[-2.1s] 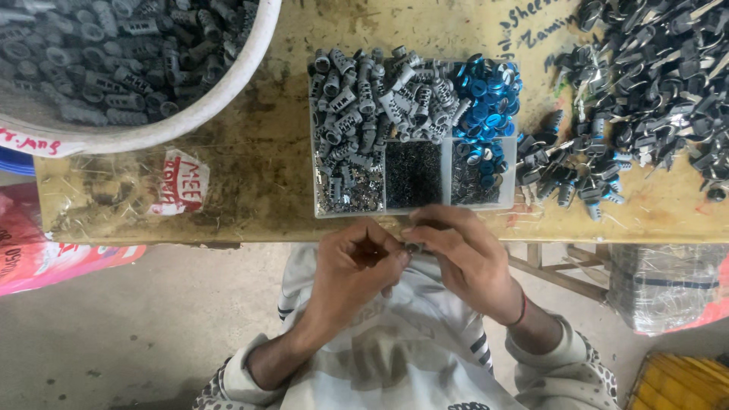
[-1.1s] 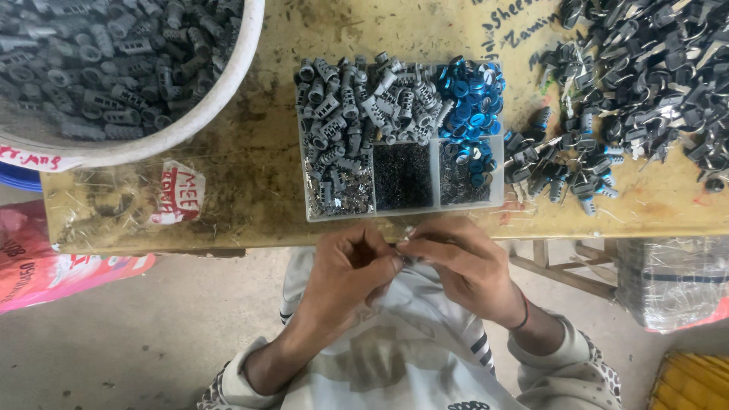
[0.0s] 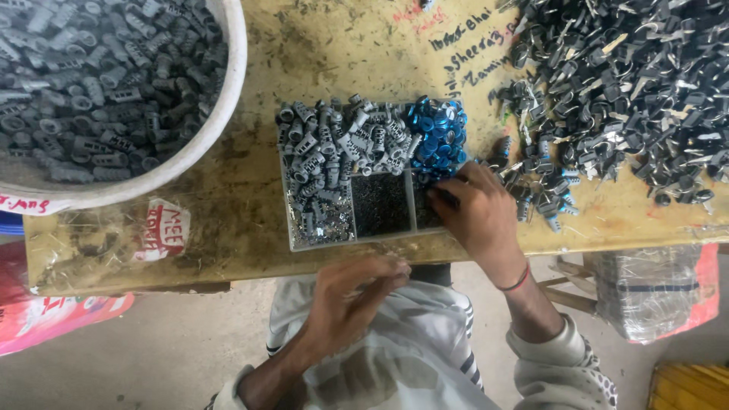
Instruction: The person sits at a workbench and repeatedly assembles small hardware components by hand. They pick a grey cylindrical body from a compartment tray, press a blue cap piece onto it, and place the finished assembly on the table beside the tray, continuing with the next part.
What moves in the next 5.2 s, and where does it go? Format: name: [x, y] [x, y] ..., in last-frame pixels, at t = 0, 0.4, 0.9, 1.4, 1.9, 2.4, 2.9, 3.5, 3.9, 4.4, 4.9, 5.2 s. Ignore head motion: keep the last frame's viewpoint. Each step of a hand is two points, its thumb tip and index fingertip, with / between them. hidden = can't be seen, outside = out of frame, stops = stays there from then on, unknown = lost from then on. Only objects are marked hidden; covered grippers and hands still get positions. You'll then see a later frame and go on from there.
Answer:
bunch of black keys with blue-capped lock cylinders: [538, 186] [538, 186] [538, 186] [538, 186] [507, 184] [534, 262] [510, 249] [618, 228] [552, 185] stops
grey lock cylinder: [401, 271] [402, 265] [414, 262] [414, 269] [414, 277] [446, 266] [442, 269] hidden hidden hidden hidden hidden
blue cap: hidden [453, 205] [423, 262] [424, 270] [424, 278] [456, 267] [451, 268] hidden hidden hidden hidden hidden
left hand: [399, 280]/[404, 271] [400, 282]/[405, 271] [397, 292]/[409, 279] [414, 289]/[417, 265] [410, 282]/[421, 264] [455, 279]/[464, 250] [437, 288]/[449, 256] [379, 252]/[380, 241] [330, 246]/[334, 230] [341, 238]/[335, 233] [332, 244]/[333, 225] [346, 241]/[349, 228]
right hand: [432, 195]/[441, 189] [461, 209]/[454, 180] [431, 267]/[422, 250] [421, 281]/[415, 251] [512, 197]/[512, 185] [532, 257]/[538, 226] [492, 272]/[493, 236] [623, 211]/[661, 168] [399, 223]/[396, 209] [394, 223]/[397, 207] [401, 214]/[400, 204] [398, 214]/[395, 214]

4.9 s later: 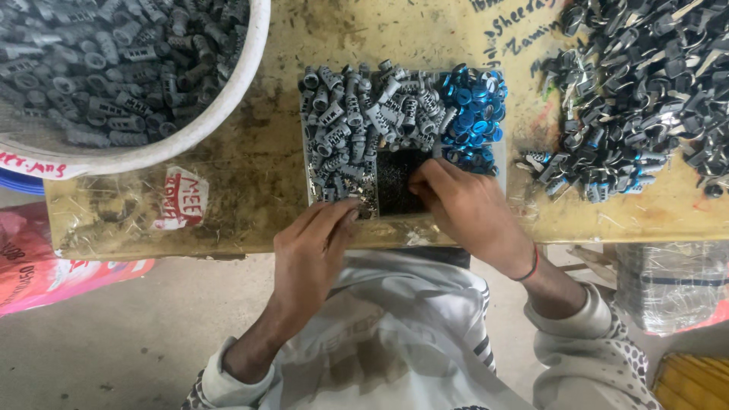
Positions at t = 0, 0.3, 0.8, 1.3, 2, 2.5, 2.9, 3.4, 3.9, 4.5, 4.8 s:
left hand: [350, 221]/[352, 201] [365, 218]/[368, 205] [406, 226]/[408, 207] [395, 236]/[397, 225] [406, 250]/[408, 240] [412, 253]/[414, 243] [415, 252]/[417, 244] [423, 238]/[429, 229] [420, 244]/[424, 233] [405, 278]/[411, 270] [402, 291]/[402, 288]
right hand: [423, 193]/[423, 183] [421, 193]/[417, 193] [423, 211]/[405, 214] [433, 214]/[428, 203] [475, 187]/[477, 176] [462, 186]/[466, 178] [487, 182]/[488, 175] [443, 237]/[448, 231] [440, 241]/[444, 236] [423, 279]/[424, 271] [410, 235]/[409, 220]

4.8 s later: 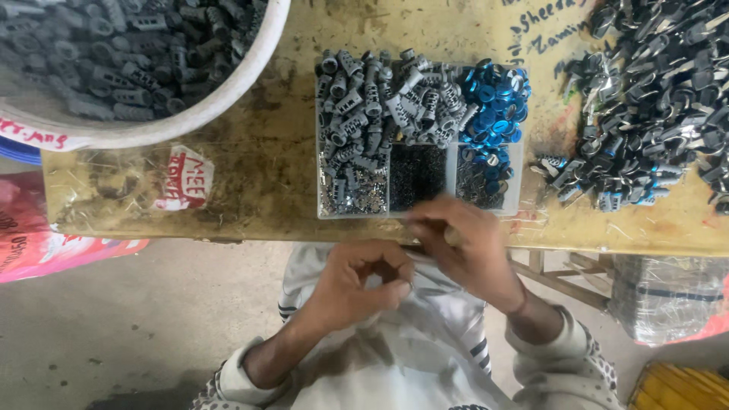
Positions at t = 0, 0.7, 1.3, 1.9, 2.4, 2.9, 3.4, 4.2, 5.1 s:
bunch of black keys with blue-capped lock cylinders: [607, 179] [607, 179] [607, 179] [607, 179] [607, 179] [607, 179] [607, 179] [609, 179] [551, 236]
grey lock cylinder: hidden [406, 205] [415, 238] [412, 232] [422, 251] [430, 238] [440, 244] [426, 266] [465, 271]
blue cap: hidden hidden hidden hidden hidden [459, 235] [452, 241] [436, 269] [474, 274]
left hand: [403, 288]/[403, 285] [403, 279]/[405, 270] [403, 243]/[400, 244] [404, 235]/[406, 233] [417, 262]/[421, 249] [403, 262]/[432, 241] [420, 267]/[429, 256] [433, 273]/[440, 254] [458, 283]/[475, 261]
right hand: [414, 232]/[415, 217] [403, 223]/[405, 193] [426, 235]/[419, 222] [430, 243]/[423, 232] [486, 175]/[491, 160] [471, 256]/[462, 228] [465, 246]/[463, 233] [540, 197]/[557, 183] [497, 276]/[510, 258]

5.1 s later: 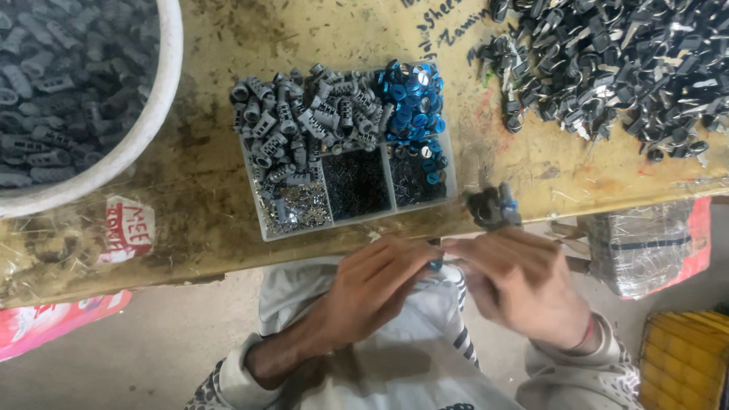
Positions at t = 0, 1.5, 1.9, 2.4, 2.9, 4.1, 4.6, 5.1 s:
bunch of black keys with blue-capped lock cylinders: [494, 212] [533, 149] stops
left hand: [425, 275]/[433, 251] [314, 233]/[304, 233] [306, 231]/[307, 218] [311, 233]/[308, 220] [356, 241]/[353, 213] [373, 251]/[375, 240] [382, 241]/[391, 232] [379, 254]/[383, 240]
right hand: [462, 260]/[465, 241] [368, 206]/[369, 192] [374, 198]/[372, 190] [382, 195]/[381, 183] [392, 226]/[385, 227] [439, 179]/[437, 169] [404, 249]/[405, 237] [401, 245]/[410, 233]

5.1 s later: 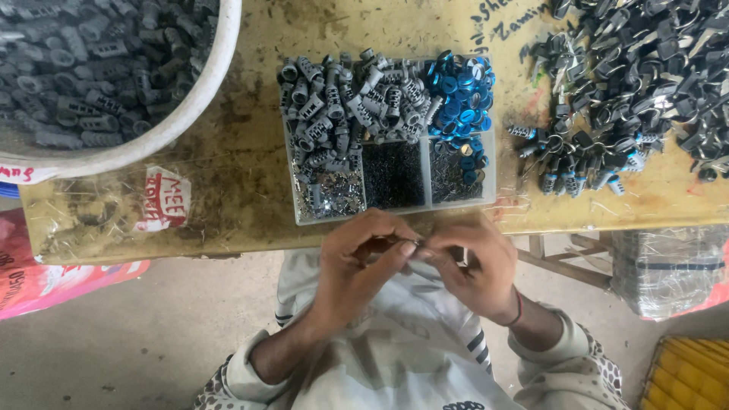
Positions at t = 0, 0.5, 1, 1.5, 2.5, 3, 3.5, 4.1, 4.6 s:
bunch of black keys with blue-capped lock cylinders: [583, 159] [583, 159] [583, 159] [583, 159] [583, 159] [583, 159] [583, 159] [583, 159] [600, 181]
grey lock cylinder: hidden hidden [398, 229] [395, 236] [419, 253] [419, 243] [428, 240] [406, 261] [401, 261]
blue cap: hidden hidden hidden hidden hidden [472, 178] [437, 238] [416, 263] [416, 255]
left hand: [404, 248]/[410, 235] [391, 280]/[394, 273] [389, 264]/[389, 254] [391, 249]/[387, 249] [415, 271]/[419, 261] [408, 260]/[418, 247] [411, 269]/[421, 251] [413, 270]/[413, 249] [410, 259]/[422, 245]
right hand: [426, 242]/[438, 230] [401, 225]/[400, 214] [403, 246]/[410, 230] [419, 239]/[404, 225] [469, 158]/[471, 148] [484, 190]/[471, 171] [448, 239]/[440, 224] [436, 268]/[425, 230] [690, 167]/[668, 145]

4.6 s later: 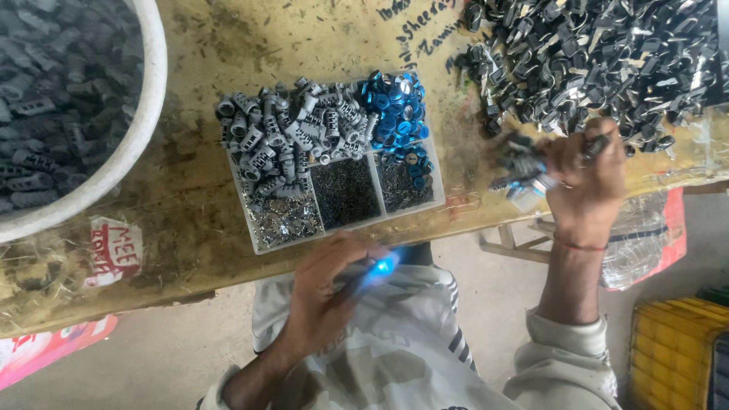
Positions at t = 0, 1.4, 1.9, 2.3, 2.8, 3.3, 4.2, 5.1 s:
bunch of black keys with blue-capped lock cylinders: [535, 169] [520, 166] [496, 159] stops
left hand: [381, 270]/[389, 254] [320, 232]/[316, 221] [299, 228]/[293, 226] [292, 240]/[277, 229] [309, 250]/[312, 235] [347, 245]/[351, 227] [354, 247]/[356, 229] [363, 250]/[365, 240]
right hand: [609, 145]/[588, 129] [545, 149]/[551, 96] [376, 212]/[370, 203] [368, 204]/[361, 189] [364, 207]/[361, 192] [388, 215]/[379, 214] [376, 235]/[369, 233] [417, 200]/[419, 189]

